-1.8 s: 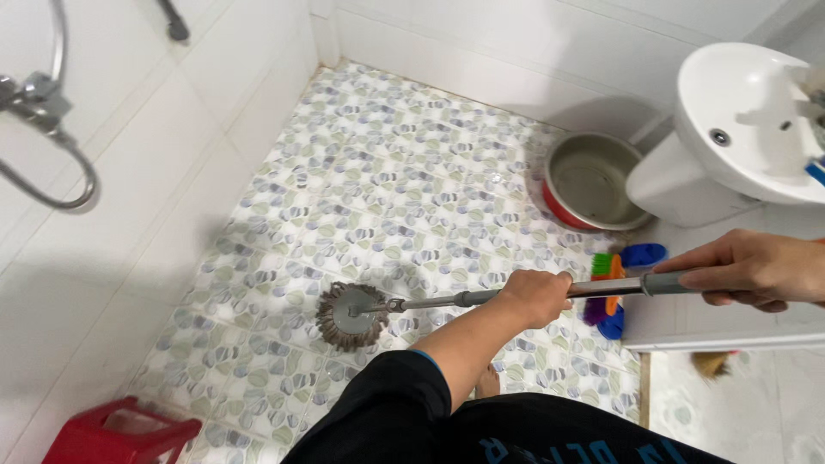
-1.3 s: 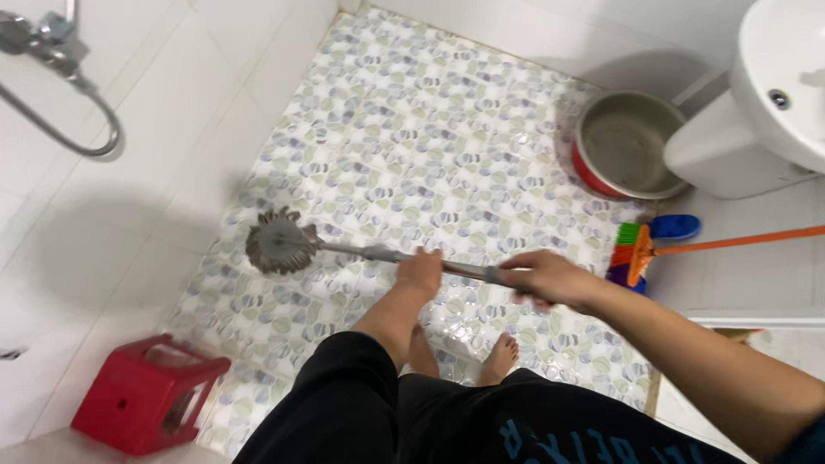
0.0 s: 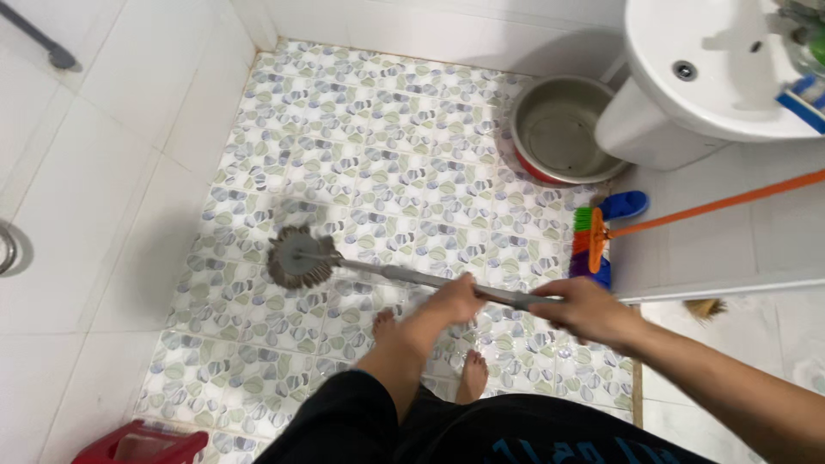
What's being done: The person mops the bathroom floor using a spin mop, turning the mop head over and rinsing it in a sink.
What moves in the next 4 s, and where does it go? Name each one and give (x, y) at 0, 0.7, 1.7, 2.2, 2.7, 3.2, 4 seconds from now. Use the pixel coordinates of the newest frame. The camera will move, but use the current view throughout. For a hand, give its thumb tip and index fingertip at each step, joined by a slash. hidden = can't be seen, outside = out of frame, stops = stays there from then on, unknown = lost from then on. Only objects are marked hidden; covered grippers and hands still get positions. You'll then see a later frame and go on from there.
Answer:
grey spin mop: (300, 256) (264, 240) (222, 163) (203, 135) (226, 112) (193, 17) outside
left hand: (485, 299)/(472, 290) (442, 277)/(444, 276) (370, 217)/(370, 229) (379, 187)/(387, 198) (380, 173)/(377, 185) (312, 58)/(319, 73) (378, 48)/(364, 60)
right hand: (530, 308)/(529, 301) (489, 292)/(485, 265) (357, 231)/(363, 237) (409, 197)/(412, 214) (401, 165)/(404, 184) (306, 37)/(306, 43) outside/(393, 21)

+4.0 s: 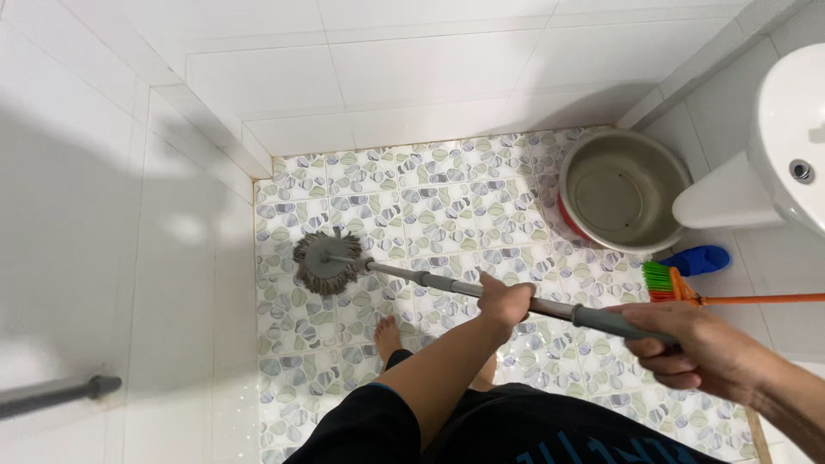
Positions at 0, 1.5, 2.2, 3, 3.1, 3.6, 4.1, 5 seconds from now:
grey spin mop: (329, 259) (491, 196) (303, 97) (499, 62) (552, 49) (583, 28) (492, 35) (447, 34)
left hand: (530, 289)/(488, 279) (657, 310)/(632, 291) (437, 142)/(425, 143) (666, 72)/(645, 72) (735, 55)/(698, 62) outside/(706, 22) (633, 12)/(617, 21) (547, 18)/(527, 37)
right hand: (630, 307)/(609, 320) (765, 354)/(761, 348) (484, 114)/(486, 117) (798, 1)/(795, 20) outside outside outside outside

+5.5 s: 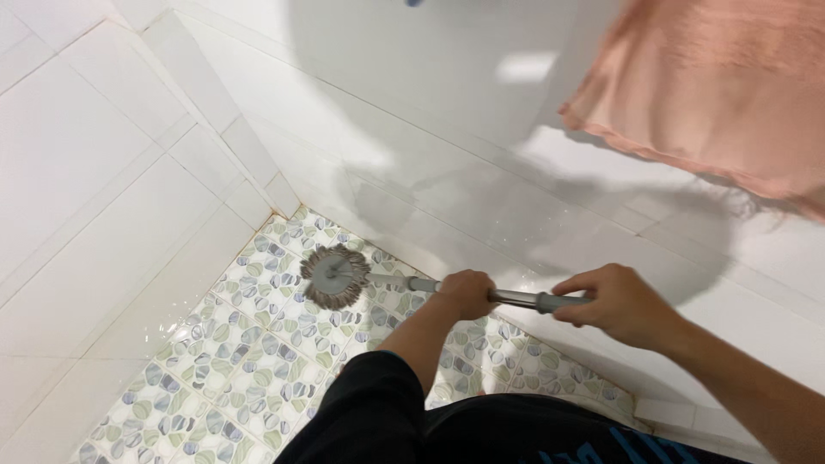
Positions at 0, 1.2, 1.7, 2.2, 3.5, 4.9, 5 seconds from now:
grey spin mop: (335, 273) outside (95, 371) (125, 324) outside outside outside
left hand: (497, 303)/(488, 303) (161, 358)/(149, 362) (254, 200)/(252, 212) (266, 177)/(265, 188) (40, 376)/(27, 364) outside outside
right hand: (556, 315)/(557, 295) (134, 356)/(148, 347) (238, 142)/(266, 145) (261, 122)/(272, 111) (12, 337)/(37, 331) outside outside

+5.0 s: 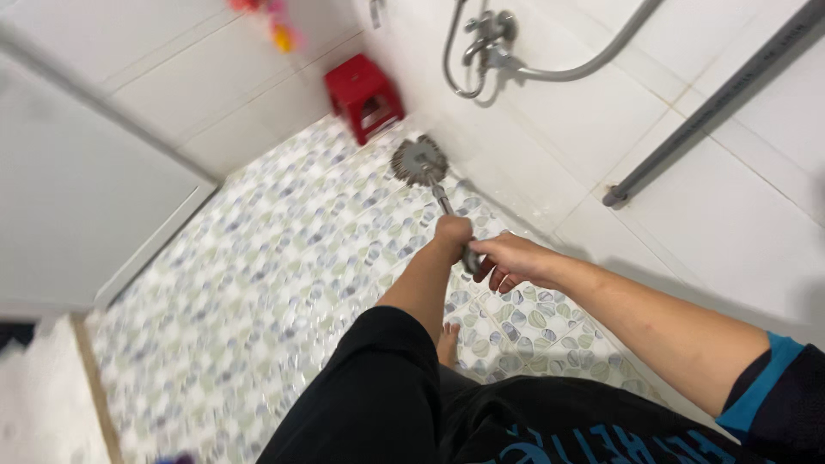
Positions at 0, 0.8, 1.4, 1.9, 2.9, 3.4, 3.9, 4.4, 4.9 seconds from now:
grey spin mop: (420, 161) outside outside outside outside outside outside (165, 399) outside
left hand: (468, 224)/(471, 226) outside outside outside outside outside outside outside outside
right hand: (474, 244)/(474, 268) outside outside outside outside outside outside outside/(153, 463) outside

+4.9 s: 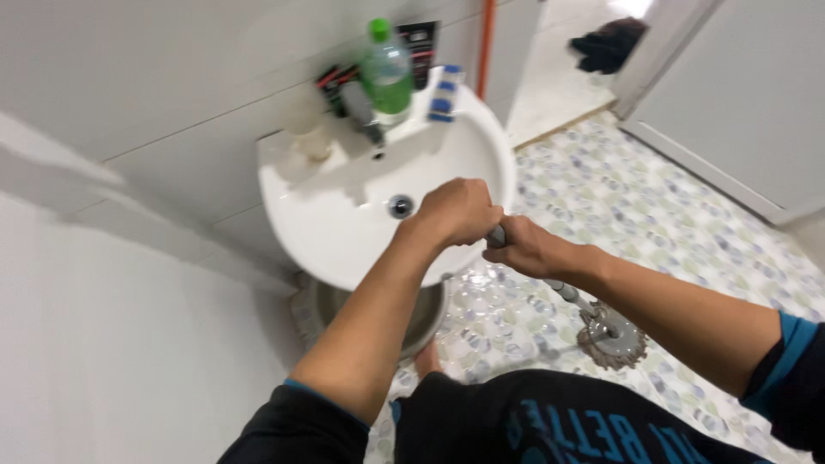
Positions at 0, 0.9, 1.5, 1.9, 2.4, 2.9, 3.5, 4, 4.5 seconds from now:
grey spin mop: (611, 335) (659, 267) outside (747, 211) (614, 115) (699, 135) outside (802, 37) outside
left hand: (496, 212)/(478, 230) (549, 210)/(539, 209) (784, 242)/(771, 249) (704, 78)/(675, 96) outside/(493, 13) (584, 27)/(571, 28) (783, 145)/(770, 153) outside/(797, 21) outside
right hand: (489, 255)/(488, 247) (529, 229)/(530, 231) (749, 259)/(753, 255) (660, 134)/(660, 138) (492, 53)/(500, 53) (561, 64)/(568, 67) (764, 170)/(764, 166) (771, 45)/(776, 48) outside

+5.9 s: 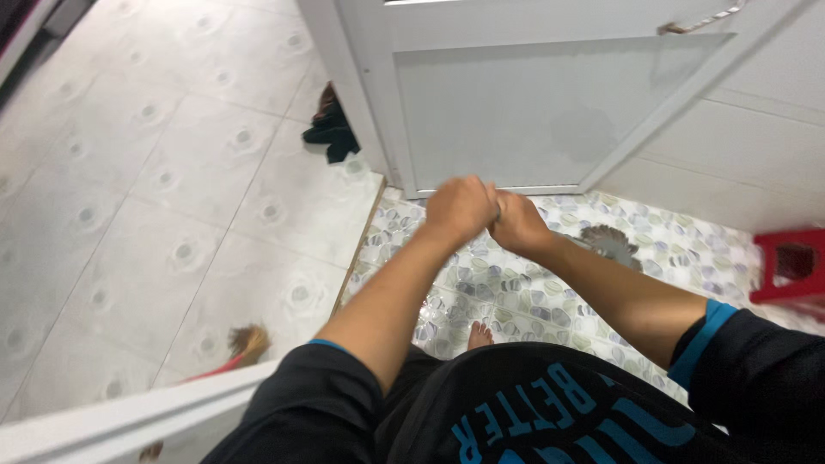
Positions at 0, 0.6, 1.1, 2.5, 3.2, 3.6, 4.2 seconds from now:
grey spin mop: (606, 247) (445, 164) (295, 196) (729, 196) (673, 179) (595, 241) (687, 219)
left hand: (494, 183)/(478, 201) (427, 137)/(424, 157) (142, 85)/(147, 115) (668, 242)/(652, 240) (576, 291)/(593, 292) (429, 367)/(445, 400) (537, 328)/(547, 337)
right hand: (489, 209)/(490, 211) (439, 176)/(445, 185) (201, 147)/(204, 150) (638, 244)/(657, 224) (575, 339)/(565, 339) (374, 433)/(388, 444) (537, 332)/(542, 335)

